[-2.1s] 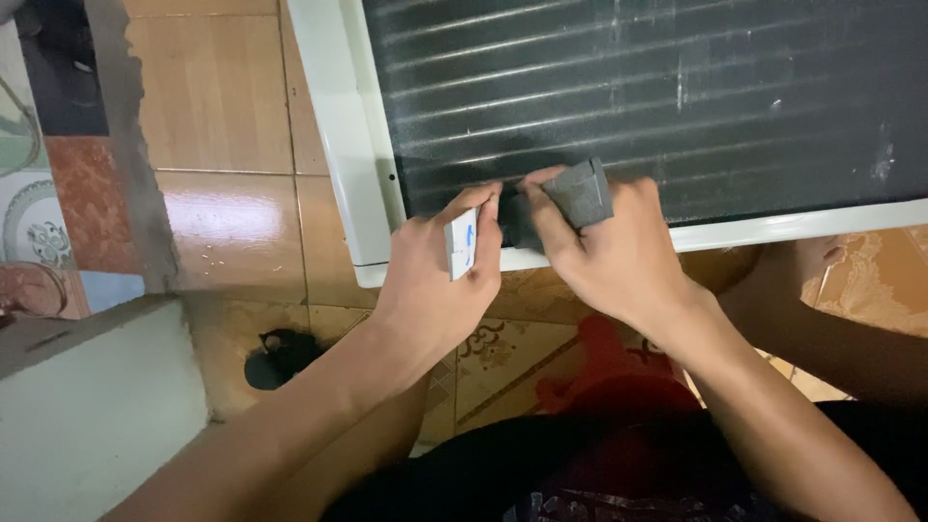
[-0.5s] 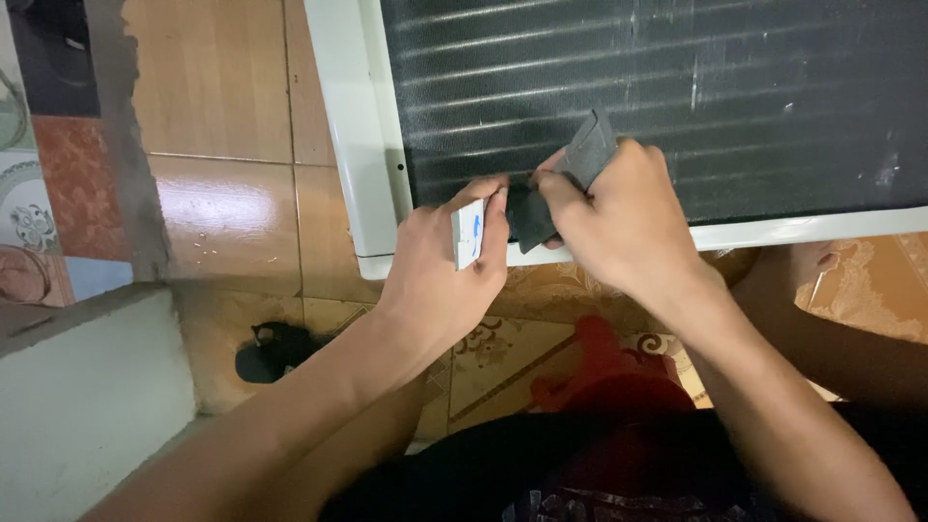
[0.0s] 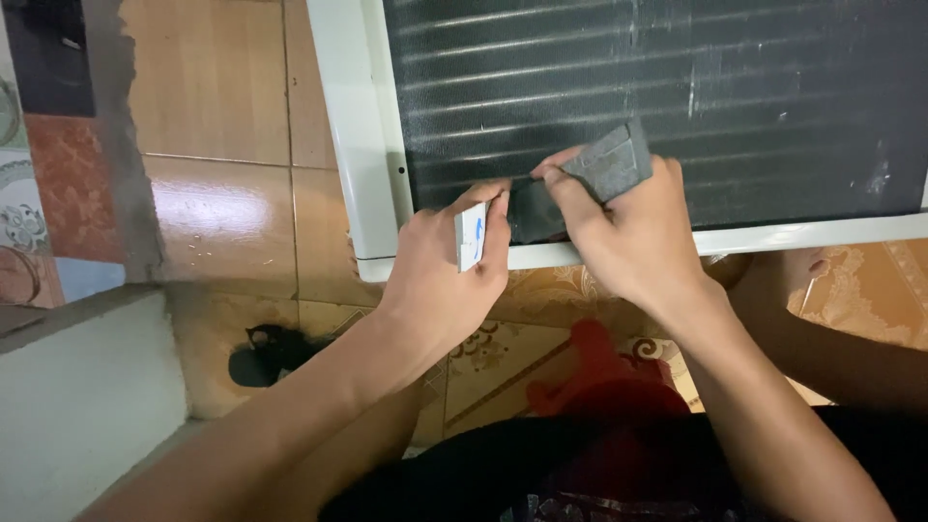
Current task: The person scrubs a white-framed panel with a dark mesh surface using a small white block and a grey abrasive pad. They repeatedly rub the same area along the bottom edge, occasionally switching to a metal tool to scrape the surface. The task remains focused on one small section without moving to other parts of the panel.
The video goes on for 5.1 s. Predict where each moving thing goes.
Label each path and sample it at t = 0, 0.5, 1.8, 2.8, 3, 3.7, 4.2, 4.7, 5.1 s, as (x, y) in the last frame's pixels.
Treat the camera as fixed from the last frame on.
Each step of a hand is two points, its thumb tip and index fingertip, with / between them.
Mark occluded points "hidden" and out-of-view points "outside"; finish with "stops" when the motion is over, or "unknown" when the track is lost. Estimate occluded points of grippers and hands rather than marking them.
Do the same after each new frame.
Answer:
metal scraper with white and blue handle: (473, 236) (471, 237) (514, 243) (471, 225) (473, 228) (483, 239) stops
flat grey metal scraper: (587, 178) (587, 203) (596, 222) (689, 194) (689, 195) (618, 219) (599, 191) (600, 191) (591, 182)
left hand: (497, 215)/(508, 193) (498, 215)/(506, 191) (522, 221)/(512, 185) (505, 210)/(515, 183) (508, 213)/(520, 184) stops
right hand: (565, 179)/(544, 178) (560, 193)/(546, 179) (550, 206)/(538, 193) (653, 178)/(652, 158) (652, 179)/(650, 159) (580, 214)/(566, 195) (565, 196)/(550, 186) (564, 197)/(550, 188) (561, 188)/(546, 189)

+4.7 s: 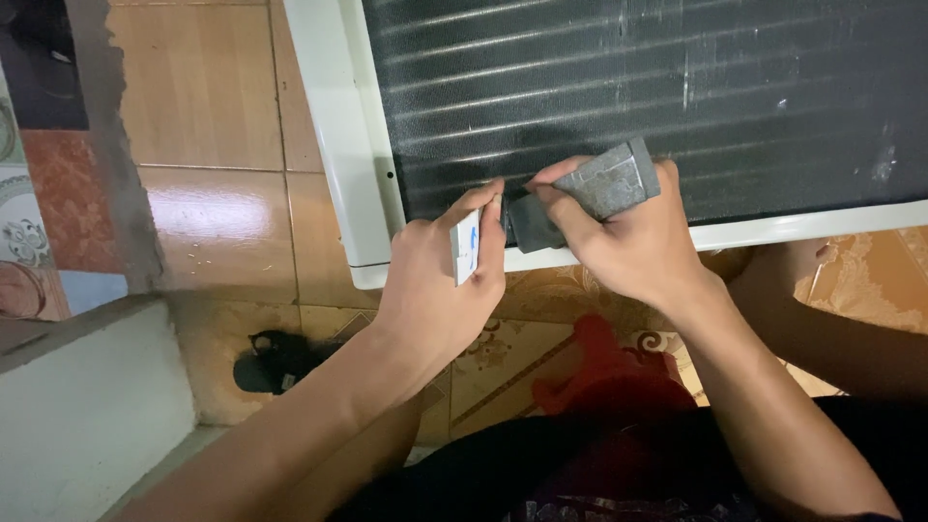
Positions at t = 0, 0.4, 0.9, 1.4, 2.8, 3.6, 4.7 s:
flat grey metal scraper: (590, 190) (581, 181) (580, 188) (576, 191) (583, 229) (592, 234) (582, 231)

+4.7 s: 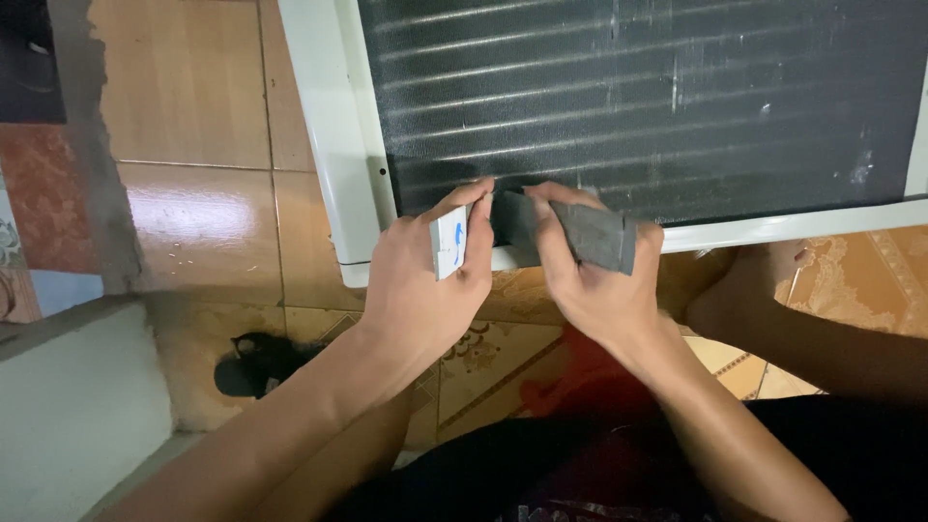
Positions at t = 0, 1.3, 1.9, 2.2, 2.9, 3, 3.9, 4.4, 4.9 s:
flat grey metal scraper: (573, 232) (576, 209) (574, 198) (570, 218) (577, 216) (576, 218) (599, 204) (638, 195) (643, 194)
left hand: (485, 215)/(490, 191) (479, 218)/(487, 192) (482, 214)/(489, 192) (481, 213)/(485, 191) (490, 218)/(496, 185) (492, 217)/(497, 184) (499, 203)/(505, 172) (489, 212)/(501, 168) (486, 210)/(494, 169)
right hand: (543, 210)/(537, 191) (546, 202)/(531, 186) (543, 194)/(528, 180) (537, 201)/(529, 186) (533, 207)/(519, 193) (531, 207)/(518, 192) (560, 196)/(548, 186) (588, 188)/(589, 164) (591, 185)/(592, 163)

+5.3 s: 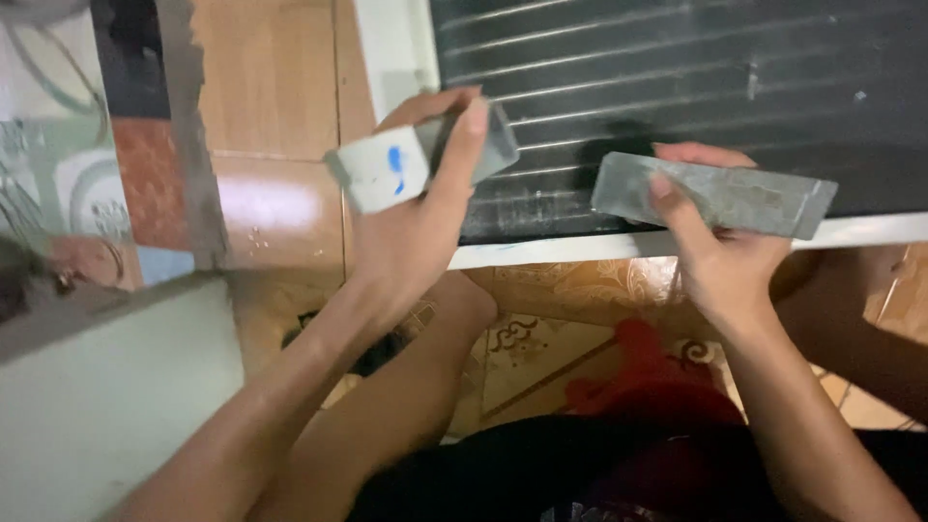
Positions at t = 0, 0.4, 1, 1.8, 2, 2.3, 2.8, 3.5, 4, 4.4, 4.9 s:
metal scraper with white and blue handle: (422, 157) (413, 138) (431, 158) (483, 206) (487, 208) (486, 210) (489, 206) stops
flat grey metal scraper: (712, 196) (690, 190) (651, 196) (644, 194) (639, 194) (625, 193) (615, 174) (613, 181) (623, 181) (613, 177) (607, 166)
left hand: (484, 129)/(479, 98) (459, 117)/(452, 85) (477, 140)/(472, 113) (517, 204)/(529, 175) (521, 204)/(532, 174) (522, 201)/(535, 172) (525, 201)/(534, 176) (525, 203)/(534, 178) (521, 200)/(534, 173) (524, 204)/(537, 179) (525, 203)/(533, 180)
right hand: (655, 190)/(675, 154) (644, 186)/(658, 161) (598, 187)/(612, 159) (593, 192)/(598, 167) (587, 187)/(588, 167) (582, 189)/(579, 166) (581, 178)/(569, 163) (581, 185)/(568, 166) (585, 187)/(573, 168) (577, 183)/(567, 164) (571, 170)/(561, 162)

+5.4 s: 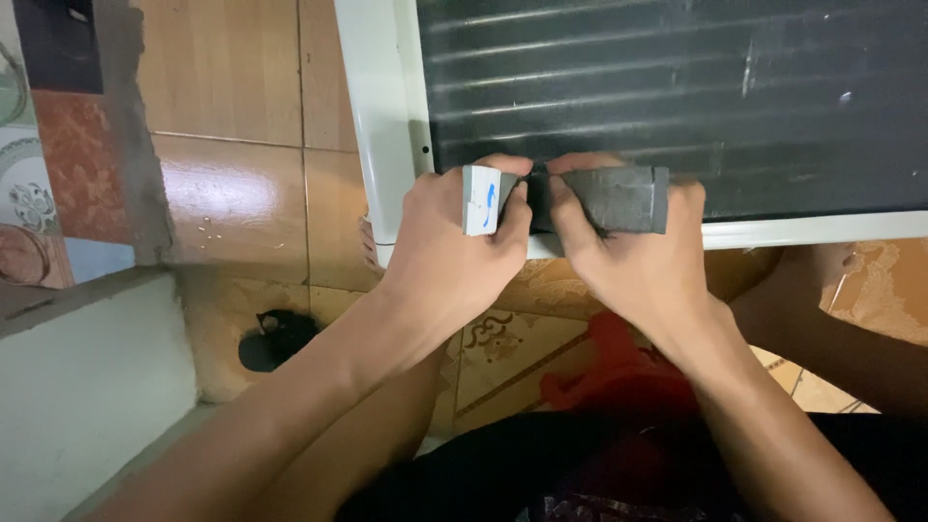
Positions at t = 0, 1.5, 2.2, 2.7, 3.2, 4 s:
metal scraper with white and blue handle: (490, 200) (490, 206) (493, 207) (420, 147) (419, 160) (493, 198)
flat grey metal scraper: (600, 200) (623, 197) (665, 185) hidden hidden (713, 194)
left hand: (514, 205)/(526, 179) (527, 198)/(536, 164) (532, 200)/(538, 165) (485, 131)/(469, 66) (484, 148)/(470, 78) (536, 198)/(555, 163)
right hand: (568, 191)/(558, 167) (573, 192)/(562, 170) (619, 180)/(616, 155) unknown

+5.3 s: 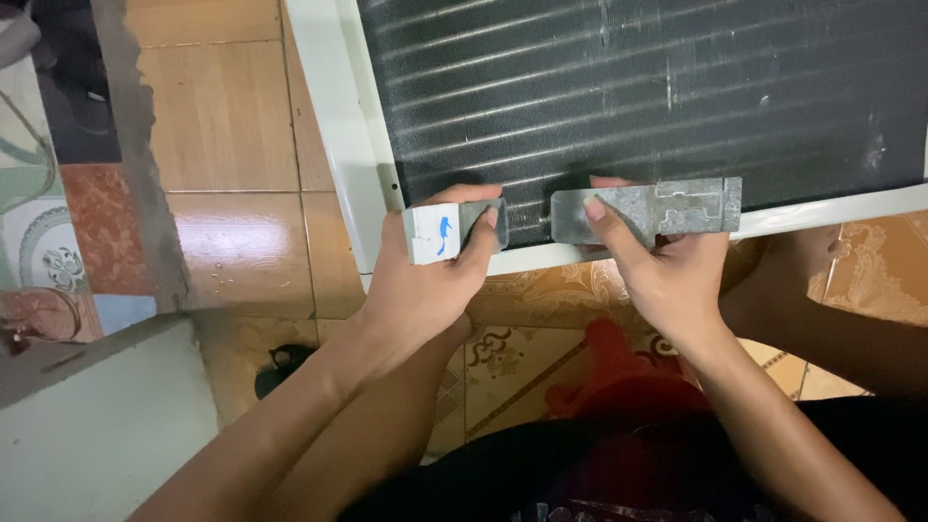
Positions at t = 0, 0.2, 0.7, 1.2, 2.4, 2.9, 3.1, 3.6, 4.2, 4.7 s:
flat grey metal scraper: (647, 210) (643, 212) (612, 210) (590, 195) (586, 185) (582, 185) (576, 187) (573, 202) (572, 210) (571, 211)
left hand: (494, 229)/(505, 200) (491, 231)/(502, 199) (493, 230)/(503, 202) (492, 231)/(501, 203) (492, 224)/(499, 203) (480, 217)/(494, 213) (480, 218)/(491, 213) (475, 213)/(473, 241) stops
right hand: (597, 213)/(601, 188) (595, 214)/(600, 190) (558, 214)/(568, 187) (542, 212)/(543, 192) (540, 198)/(539, 178) (537, 200)/(539, 179) (535, 200)/(535, 179) (532, 204)/(534, 186) (538, 204)/(538, 188) (532, 200)/(534, 184)

